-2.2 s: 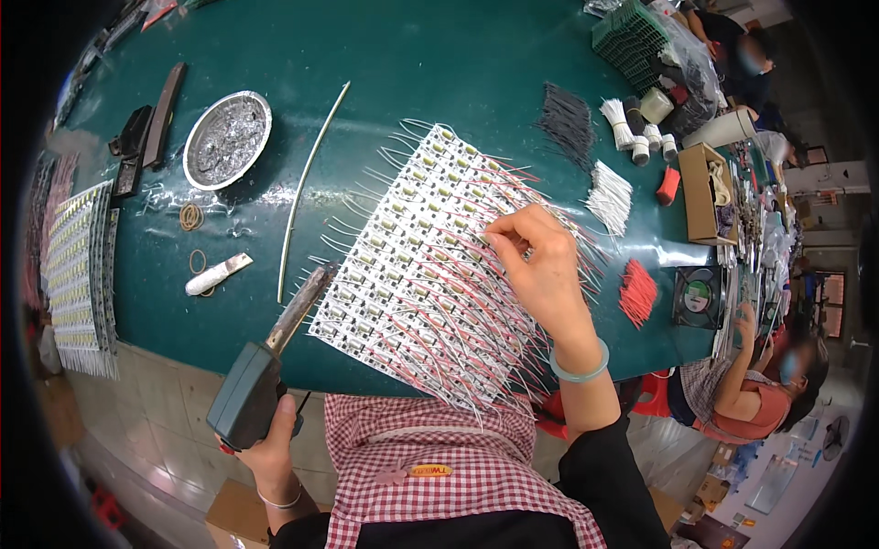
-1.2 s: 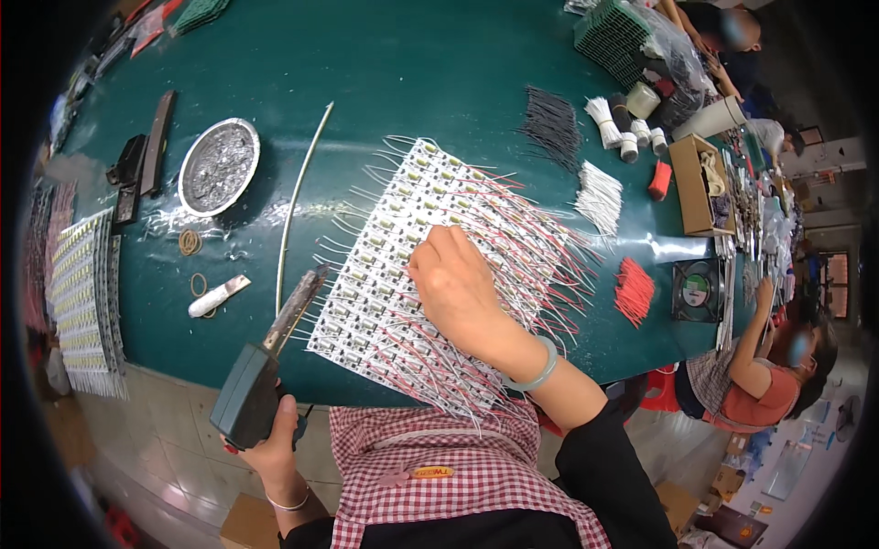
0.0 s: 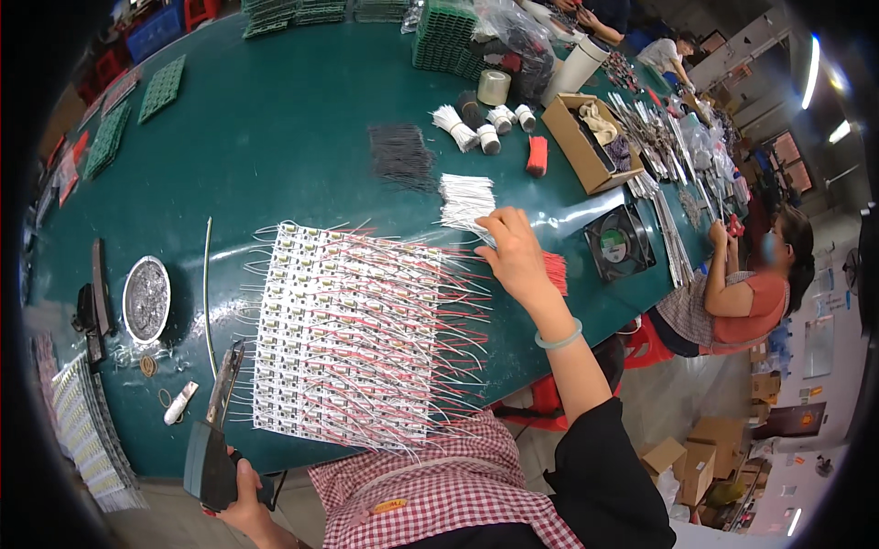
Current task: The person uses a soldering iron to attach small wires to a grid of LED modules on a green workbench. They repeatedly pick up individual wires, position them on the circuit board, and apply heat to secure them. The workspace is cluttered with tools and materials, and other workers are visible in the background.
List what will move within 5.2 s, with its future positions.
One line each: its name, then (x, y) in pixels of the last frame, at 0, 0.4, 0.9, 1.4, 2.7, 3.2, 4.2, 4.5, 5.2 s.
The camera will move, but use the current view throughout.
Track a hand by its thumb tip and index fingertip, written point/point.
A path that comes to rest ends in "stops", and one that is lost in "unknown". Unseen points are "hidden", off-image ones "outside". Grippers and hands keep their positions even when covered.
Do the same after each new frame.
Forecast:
dark green soldering gun: (211, 439) (212, 432) (217, 414) (212, 414) (215, 408) (208, 409) (218, 347) (219, 344) (225, 341)
small bunch of white wires: hidden (467, 215) (465, 216) (464, 216) (406, 199) (411, 208) (416, 207) (421, 204) (417, 213)
left hand: (240, 461)/(214, 444) (239, 453)/(216, 438) (238, 438)/(220, 425) (241, 435)/(223, 421) (237, 432)/(223, 423) (232, 432)/(208, 419) (239, 386)/(208, 355) (242, 379)/(205, 351) (248, 379)/(210, 353)
right hand: (485, 248)/(483, 223) (469, 224)/(469, 208) (472, 228)/(466, 219) (474, 222)/(467, 216) (423, 227)/(426, 224) (420, 232)/(425, 227) (431, 231)/(434, 228) (438, 225)/(440, 223) (433, 222)/(424, 213)

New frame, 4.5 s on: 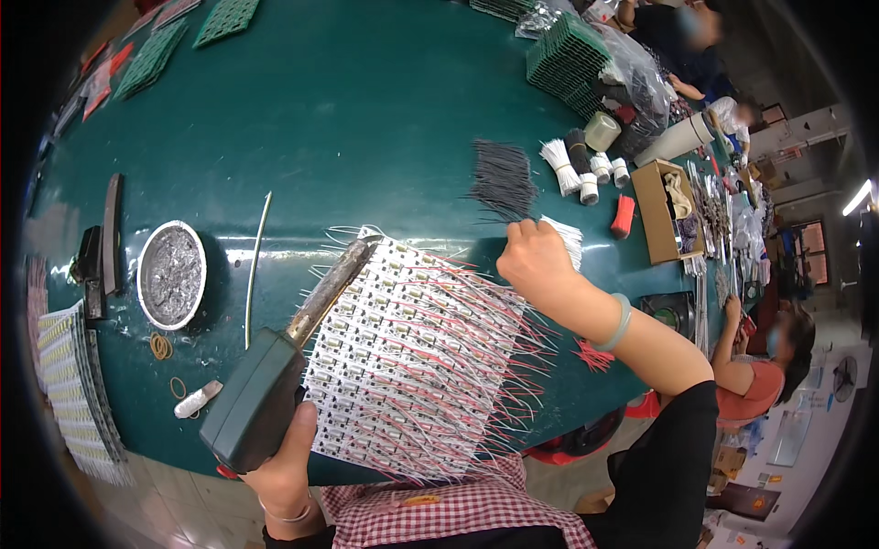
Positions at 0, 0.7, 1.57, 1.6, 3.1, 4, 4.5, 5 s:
dark green soldering gun: (272, 362) (275, 353) (284, 344) (288, 344) (361, 321) (141, 365) (335, 353) (350, 344)
small bunch of white wires: (508, 236) (506, 247) (487, 240) (472, 246) (422, 257) (421, 256) (417, 271) (416, 271)
left hand: (299, 408)/(253, 368) (300, 402)/(253, 364) (312, 396)/(272, 363) (319, 395)/(281, 363) (367, 356)/(353, 356) (177, 396)/(155, 380) (348, 395)/(331, 375) (358, 381)/(347, 369)
right hand: (521, 264)/(523, 261) (520, 262)/(513, 250) (498, 267)/(490, 251) (493, 267)/(482, 250) (442, 282)/(426, 258) (438, 281)/(425, 258) (434, 299)/(421, 273) (433, 299)/(420, 274)

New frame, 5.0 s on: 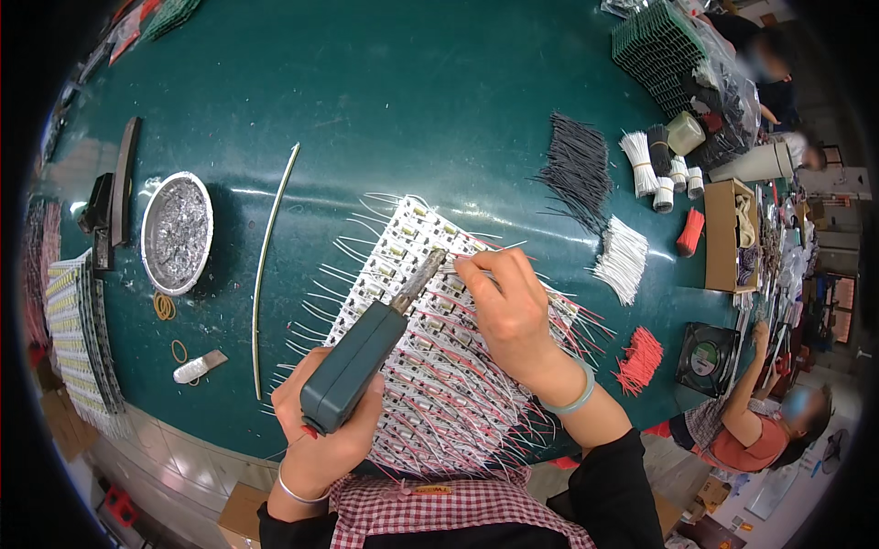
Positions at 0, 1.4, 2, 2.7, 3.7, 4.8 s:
dark green soldering gun: (371, 336) (353, 356) (361, 355) (352, 363) (352, 373) (322, 379)
small bunch of white wires: (460, 257) (449, 278) (448, 276) (451, 275) (439, 294) (494, 332)
left hand: (374, 380)/(362, 365) (359, 403)/(344, 379) (364, 400)/(352, 385) (357, 407)/(342, 382) (354, 417)/(341, 401) (336, 422)/(317, 397)
right hand: (475, 291)/(465, 261) (464, 310)/(455, 279) (463, 308)/(453, 278) (463, 308)/(453, 280) (454, 325)/(442, 299) (516, 358)/(506, 334)

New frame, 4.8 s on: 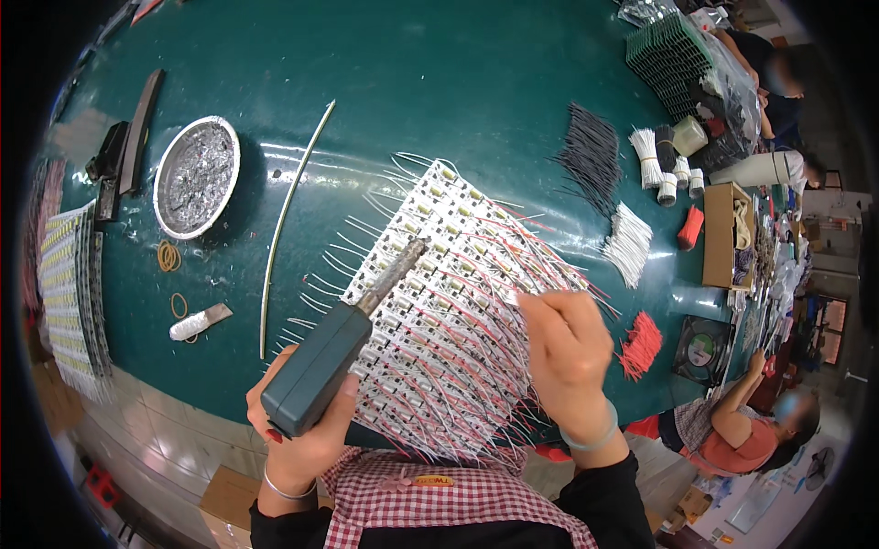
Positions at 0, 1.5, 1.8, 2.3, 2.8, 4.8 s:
dark green soldering gun: (338, 335) (362, 349) (357, 353) (341, 358) (333, 369) (353, 367)
small bunch of white wires: (515, 296) (451, 276) (451, 275) (470, 296) (440, 303) (436, 298)
left hand: (348, 382)/(330, 354) (359, 390)/(348, 378) (356, 395)/(345, 383) (346, 400)/(331, 378) (338, 407)/(323, 385) (349, 406)/(335, 396)
right hand: (534, 326)/(528, 297) (465, 308)/(455, 281) (464, 309)/(455, 280) (490, 323)/(483, 297) (461, 328)/(449, 305) (451, 322)/(444, 305)

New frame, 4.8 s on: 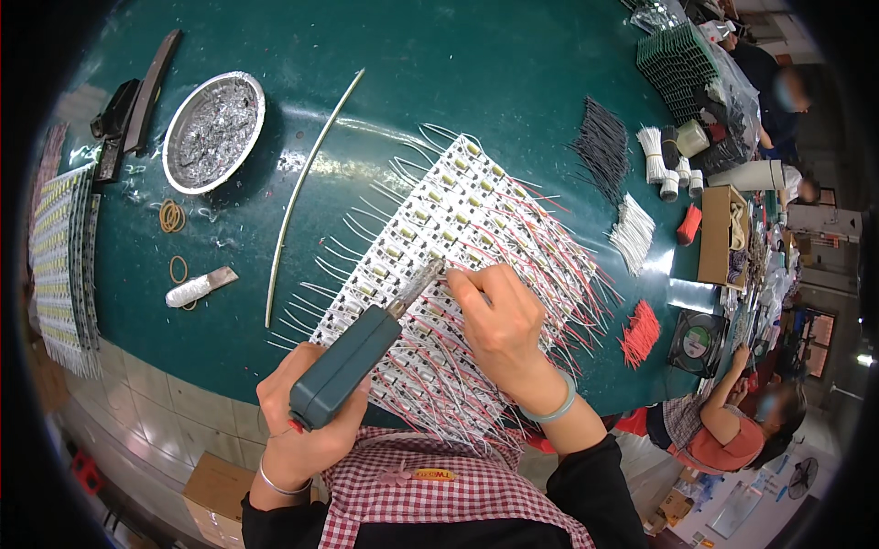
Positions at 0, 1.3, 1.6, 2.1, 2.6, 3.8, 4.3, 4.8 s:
dark green soldering gun: (364, 338) (366, 336) (352, 340) (338, 346) (345, 356) (344, 358) (337, 355) (174, 316)
left hand: (358, 380)/(345, 368) (359, 378)/(347, 366) (355, 382)/(343, 364) (345, 389)/(331, 365) (347, 397)/(334, 382) (345, 398)/(333, 382) (331, 394)/(315, 377) (206, 359)/(175, 325)

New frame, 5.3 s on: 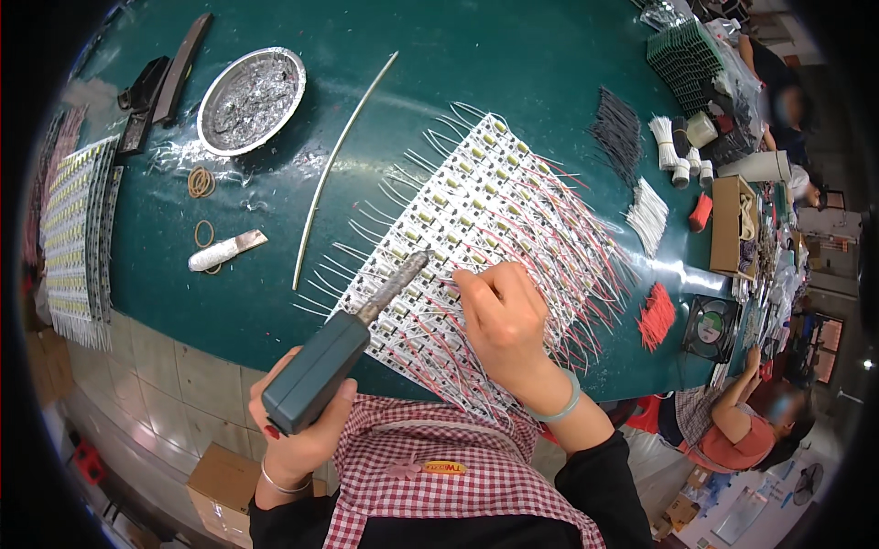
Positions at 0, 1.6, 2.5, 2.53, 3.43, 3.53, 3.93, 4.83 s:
dark green soldering gun: (336, 343) (352, 338) (104, 245) (133, 239) (342, 358) (342, 358) (347, 356) (322, 361)
small bunch of white wires: (457, 272) (457, 270) (453, 269) (454, 269) (445, 286) (444, 286) (444, 285) (437, 304)
left hand: (347, 383)/(328, 359) (355, 377)/(344, 357) (136, 317)/(115, 293) (160, 295)/(134, 268) (350, 394)/(339, 377) (349, 394)/(339, 379) (349, 390)/(336, 379) (338, 397)/(325, 376)
right hand: (471, 294)/(462, 277) (464, 287)/(463, 273) (467, 290)/(459, 273) (469, 290)/(461, 273) (455, 305)/(451, 292) (456, 305)/(450, 292) (457, 309)/(450, 293) (455, 316)/(451, 301)

